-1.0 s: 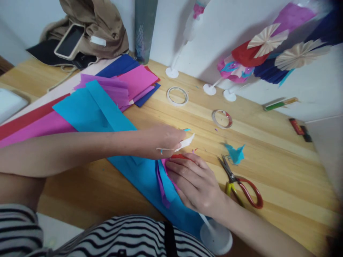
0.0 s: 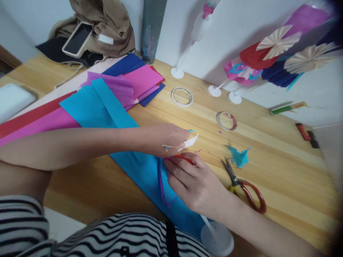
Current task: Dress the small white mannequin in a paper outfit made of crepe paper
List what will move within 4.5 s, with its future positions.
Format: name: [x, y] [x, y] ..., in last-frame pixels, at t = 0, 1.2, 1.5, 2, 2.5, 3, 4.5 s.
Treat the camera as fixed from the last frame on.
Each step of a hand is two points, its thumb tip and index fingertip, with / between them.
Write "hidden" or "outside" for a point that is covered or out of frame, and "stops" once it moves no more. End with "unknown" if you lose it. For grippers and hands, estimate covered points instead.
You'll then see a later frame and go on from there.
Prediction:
small white mannequin in paper dress: [168, 177] [179, 180] [177, 184] [176, 184] [176, 176] [176, 176] [177, 173]
right hand: [171, 174]/[168, 178] [178, 201]/[171, 180] [173, 172]/[163, 167] [178, 182]/[164, 173] [198, 184]/[184, 175] [258, 154]/[249, 147] [199, 139]/[198, 141]

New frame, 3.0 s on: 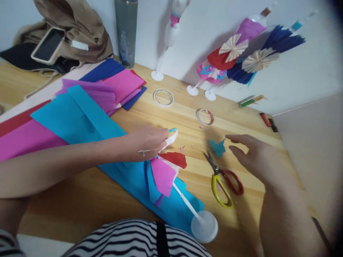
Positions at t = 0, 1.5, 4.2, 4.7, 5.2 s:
purple crepe paper piece: [97, 94] [97, 94] [97, 94] [101, 100] [73, 88]
long turquoise crepe paper sheet: [123, 170] [123, 170] [122, 161] stops
left hand: [165, 141]/[164, 146] [164, 143]/[168, 145] [89, 79]/[84, 76] [111, 87]/[109, 85] [113, 93]/[110, 89]
right hand: [231, 145]/[224, 139] [179, 138]/[179, 140] unknown

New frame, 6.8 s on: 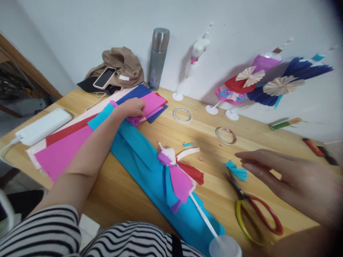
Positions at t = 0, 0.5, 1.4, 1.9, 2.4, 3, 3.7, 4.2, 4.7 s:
purple crepe paper piece: [114, 104] [114, 104] [114, 104] [133, 115] [135, 111] [172, 106] [214, 144] [218, 138] [219, 136]
long pink crepe paper sheet: [72, 145] [72, 146] [70, 148] [81, 144] stops
left hand: [140, 112]/[139, 114] [144, 117]/[142, 118] [137, 106]/[136, 107] [134, 114]/[133, 110] [129, 108]/[129, 109] [169, 99]/[175, 94] unknown
right hand: [246, 162]/[237, 161] [245, 162]/[237, 161] [247, 162]/[236, 160] [242, 162]/[232, 161] [242, 159]/[232, 160] [238, 163]/[228, 163] [210, 149]/[213, 158] [218, 150]/[219, 159] [218, 142]/[226, 155]

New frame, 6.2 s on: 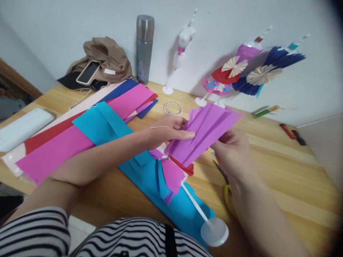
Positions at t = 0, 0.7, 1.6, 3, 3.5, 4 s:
purple crepe paper piece: [203, 133] [193, 128] [200, 131] [189, 121] [183, 138] [196, 140]
left hand: [202, 138]/[196, 131] [196, 123]/[194, 116] [193, 120]/[191, 116] [184, 114]/[193, 115] [197, 142]/[197, 136] [199, 144]/[194, 135]
right hand: [195, 136]/[201, 135] [198, 129]/[200, 126] [217, 126]/[216, 125] [214, 123]/[215, 129] [194, 131]/[200, 132] [191, 139]/[202, 141]

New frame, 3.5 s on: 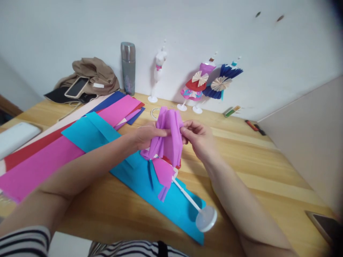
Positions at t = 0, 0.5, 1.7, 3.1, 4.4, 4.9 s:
purple crepe paper piece: [168, 136] [177, 135] [136, 104] [128, 106] [118, 106] [101, 108]
long brown crepe paper sheet: hidden hidden hidden hidden [134, 108] [128, 90]
small dark blue crepe paper piece: [136, 116] [136, 116] [136, 116] [136, 119] [156, 85] [146, 67]
long pink crepe paper sheet: [54, 153] [54, 153] [54, 153] [48, 156] [34, 156] [15, 163]
left hand: [178, 135]/[180, 132] [181, 137]/[177, 132] [140, 110]/[135, 106] [122, 118]/[122, 114] [113, 112]/[113, 111] [116, 117]/[114, 114]
right hand: [177, 129]/[182, 129] [174, 134]/[183, 135] [175, 133]/[176, 139] [137, 108]/[139, 109] [148, 89]/[150, 90] unknown

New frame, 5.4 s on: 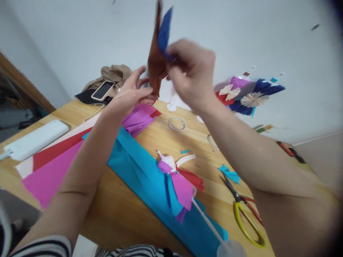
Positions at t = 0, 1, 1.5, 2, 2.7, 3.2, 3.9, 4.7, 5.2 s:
long brown crepe paper sheet: [156, 61] [133, 116] [128, 124] [137, 125] stops
small dark blue crepe paper piece: [165, 33] [123, 140] [122, 151] [166, 127] [216, 156] [221, 162] [219, 147] [214, 135] [221, 130]
left hand: [145, 90]/[144, 85] [136, 105]/[131, 112] [144, 113]/[139, 117] [168, 120]/[170, 119] [209, 117]/[202, 136] [210, 139]/[206, 136] [205, 132]/[207, 134] [188, 116]/[193, 118] unknown
right hand: [170, 68]/[155, 65] [134, 130]/[133, 125] [133, 139]/[134, 136] [182, 115]/[187, 113] [221, 148]/[219, 145] [225, 150]/[229, 149] [234, 148]/[235, 143] [233, 143]/[236, 138] [244, 134]/[247, 131]

